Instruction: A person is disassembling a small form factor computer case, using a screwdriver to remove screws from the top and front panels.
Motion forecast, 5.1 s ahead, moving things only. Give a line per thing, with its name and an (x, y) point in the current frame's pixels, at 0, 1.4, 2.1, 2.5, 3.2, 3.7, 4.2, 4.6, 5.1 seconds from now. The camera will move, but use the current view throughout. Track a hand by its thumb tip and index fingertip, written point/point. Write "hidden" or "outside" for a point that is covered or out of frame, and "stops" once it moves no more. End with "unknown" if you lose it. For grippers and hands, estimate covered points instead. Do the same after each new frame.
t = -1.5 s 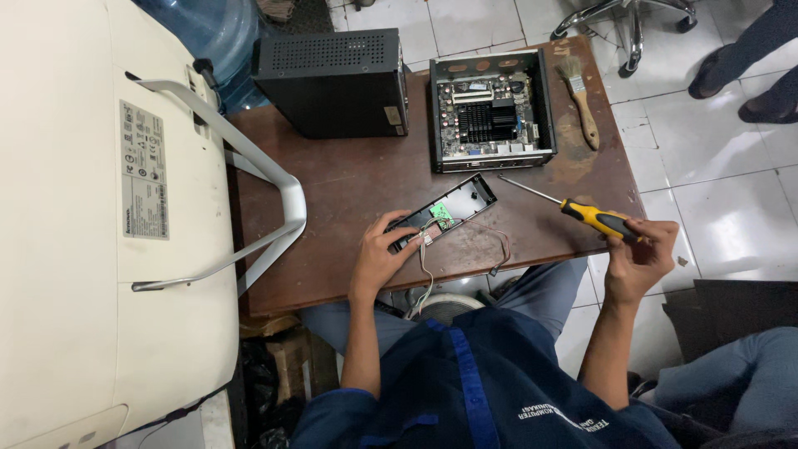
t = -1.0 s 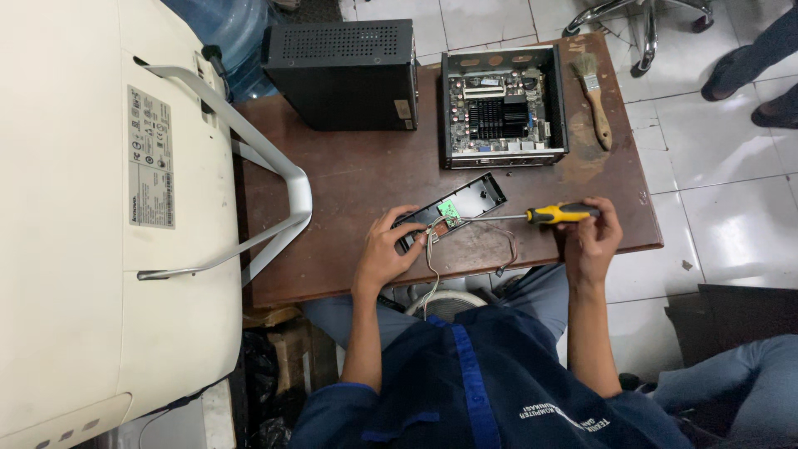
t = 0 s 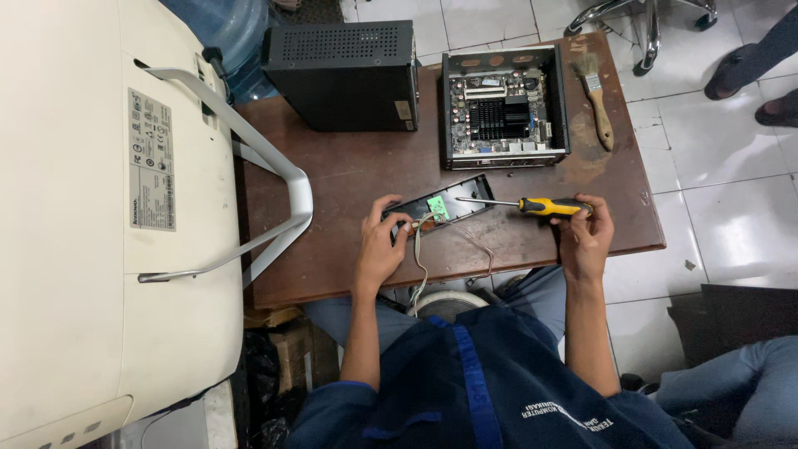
yellow and black screwdriver: (529, 206) (518, 220) (513, 221) (512, 222) (499, 222) stops
black plastic front panel: (438, 208) (417, 198) (417, 199) (422, 199) stops
small circuit board with cable: (425, 224) (425, 224) (425, 224) (425, 224) (425, 224) (425, 224) (425, 224) (405, 222) (403, 225)
left hand: (408, 228)/(411, 224) (386, 210)/(392, 207) (394, 209)/(395, 207) (398, 210)/(398, 208) (402, 216)/(403, 212) (400, 232)/(396, 225) (405, 239)/(401, 230) (398, 234)/(400, 229) (396, 235)/(398, 229)
right hand: (585, 206)/(579, 197) (572, 209)/(567, 201) (559, 208)/(557, 199) (553, 209)/(550, 201) (535, 214)/(542, 203) (523, 222)/(531, 203) (478, 216)/(471, 200) (408, 225)/(398, 218) (405, 219)/(400, 217)

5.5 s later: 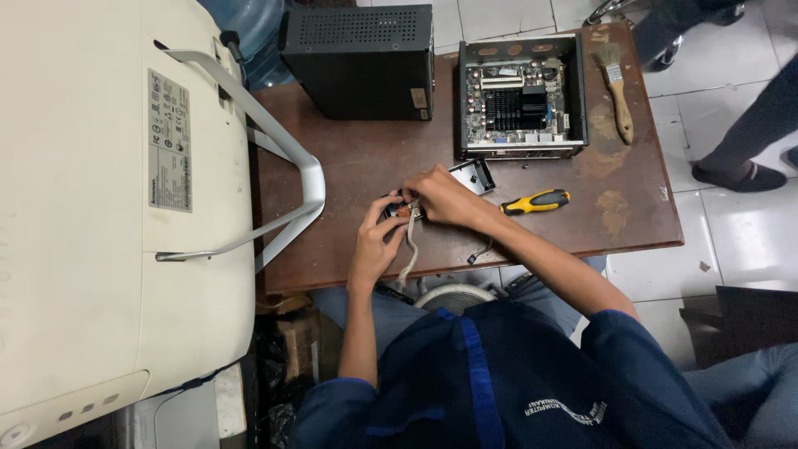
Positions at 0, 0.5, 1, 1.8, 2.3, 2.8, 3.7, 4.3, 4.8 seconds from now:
black plastic front panel: (439, 192) (435, 190) (429, 190) (402, 180) (386, 169) stops
small circuit board with cable: (408, 211) (405, 196) (414, 215) (479, 221) (523, 223) (513, 206) (479, 168) (456, 185) (442, 199)
wooden-handled paintbrush: (617, 91) (617, 91) (617, 91) (617, 91) (617, 91) (617, 91) (617, 91) (648, 104) (561, 211)
left hand: (406, 224)/(409, 222) (402, 219)/(404, 214) (397, 215)/(398, 214) (367, 199)/(367, 202) (396, 203)/(398, 195) (516, 224)/(522, 199) (484, 180)/(472, 162) (462, 200)/(450, 181) (450, 209)/(437, 185)
right hand: (419, 205)/(412, 204) (413, 193)/(413, 186) (421, 210)/(411, 204) (499, 219)/(499, 210) (541, 220)/(548, 211) (525, 196)/(528, 191) (613, 126)/(640, 111) (686, 122)/(683, 117) (618, 225)/(613, 213)

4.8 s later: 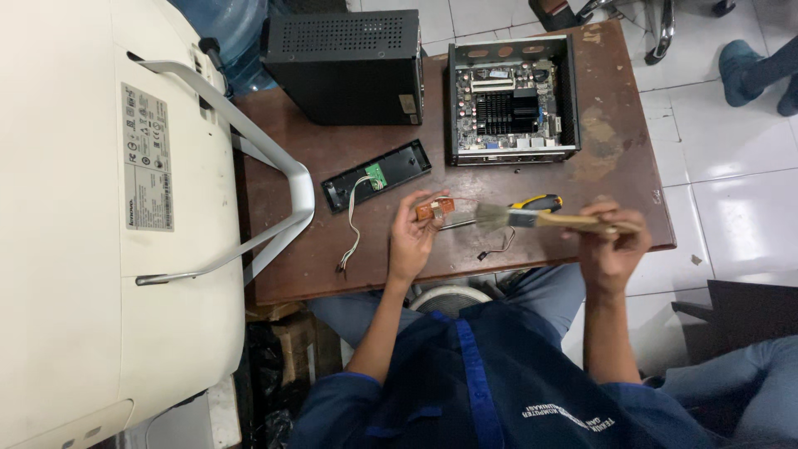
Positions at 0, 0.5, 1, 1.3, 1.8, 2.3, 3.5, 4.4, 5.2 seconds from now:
small circuit board with cable: (434, 210) (433, 221) (432, 220) (430, 228) (431, 225) (435, 223) (431, 227) stops
wooden-handled paintbrush: (555, 221) (506, 224) (526, 231) (513, 228) (524, 231) (528, 231) (502, 242) (514, 242) (507, 239)
left hand: (442, 218)/(429, 193) (452, 227)/(444, 203) (446, 227)/(436, 203) (446, 231)/(439, 215) (440, 222)/(436, 215) (440, 223)/(438, 214) (439, 222)/(445, 213) stops
right hand: (613, 234)/(607, 220) (552, 237)/(546, 216) (579, 242)/(571, 223) (560, 238)/(553, 216) (576, 246)/(569, 225) (572, 244)/(567, 226) (545, 248)/(540, 246) (555, 238)/(556, 238) (549, 237)/(548, 232)

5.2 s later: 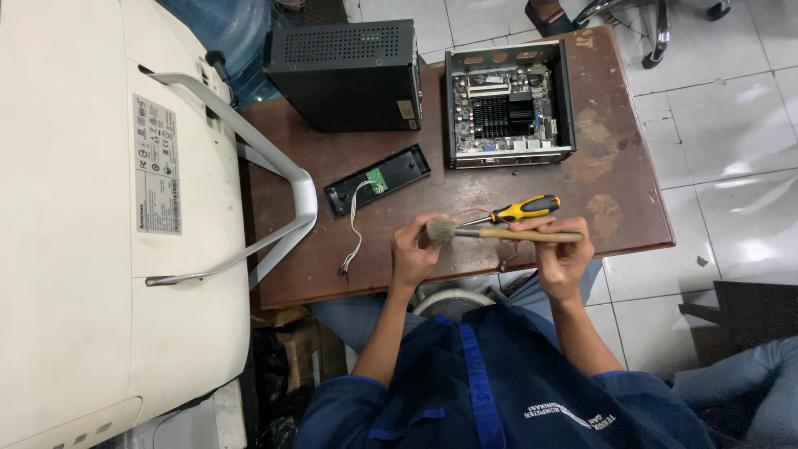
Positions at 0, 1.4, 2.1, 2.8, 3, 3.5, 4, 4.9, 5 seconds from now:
small circuit board with cable: (431, 232) (446, 213) (451, 211) (446, 208) (445, 203) (443, 208) (455, 211) stops
wooden-handled paintbrush: (501, 233) (531, 218) (537, 210) (536, 208) (519, 220) (528, 210) (516, 214) (533, 214) (509, 222)
left hand: (449, 230)/(446, 218) (449, 223)/(443, 205) (451, 223)/(445, 205) (437, 219)/(435, 203) (436, 219)/(430, 201) (440, 222)/(431, 201) (445, 230)/(441, 209) stops
right hand: (544, 233)/(544, 228) (590, 224)/(583, 211) (584, 225)/(584, 211) (587, 219)/(582, 204) (569, 226)/(561, 212) (578, 212)/(569, 201) (563, 214)/(555, 202) (590, 218)/(581, 206) (545, 219)/(540, 208)

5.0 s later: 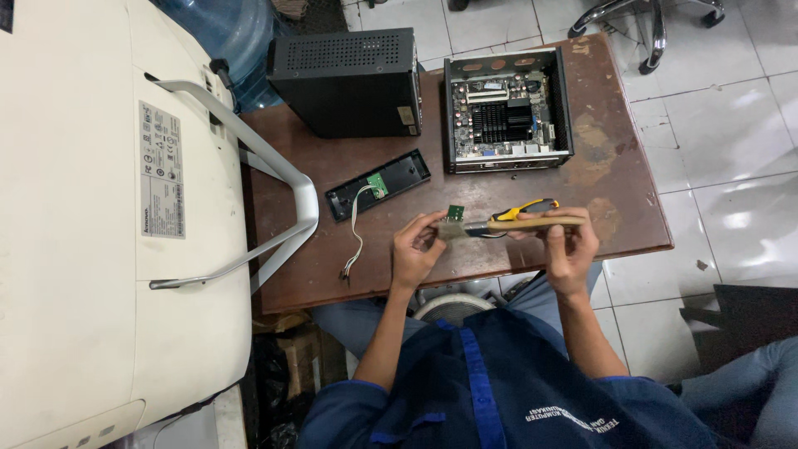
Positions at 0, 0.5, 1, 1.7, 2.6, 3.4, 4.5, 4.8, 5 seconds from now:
small circuit board with cable: (455, 218) (445, 220) (446, 223) (444, 220) (445, 227) (447, 224) (445, 220) (448, 226) (435, 215)
wooden-handled paintbrush: (509, 226) (523, 217) (520, 218) (516, 221) (522, 224) (513, 235) (504, 244) (526, 224) (506, 240)
right hand: (544, 222)/(538, 212) (575, 216)/(569, 207) (573, 218)/(566, 207) (570, 225)/(563, 213) (573, 231)/(570, 223) (558, 233)/(555, 230) (542, 237)/(546, 243) (573, 230)/(577, 231) (542, 239)/(551, 246)

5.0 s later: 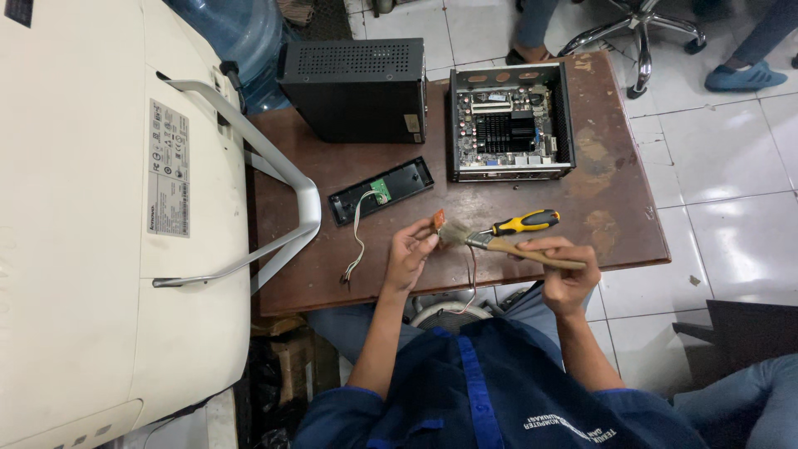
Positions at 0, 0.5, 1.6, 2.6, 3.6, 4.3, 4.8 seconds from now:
small circuit board with cable: (438, 222) (442, 222) (452, 223) (441, 224) (445, 215) (455, 207) (455, 207)
wooden-handled paintbrush: (510, 248) (511, 245) (506, 235) (555, 212) (548, 211) stops
left hand: (436, 237)/(437, 220) (439, 236)/(441, 219) (451, 244)/(444, 217) (447, 233)/(438, 215) (443, 228)/(446, 209) (452, 221)/(450, 201) (441, 224)/(441, 207)
right hand: (546, 249)/(555, 256) (551, 247)/(551, 245) (538, 239)/(539, 231) (601, 224)/(597, 215) (592, 220)/(588, 211) stops

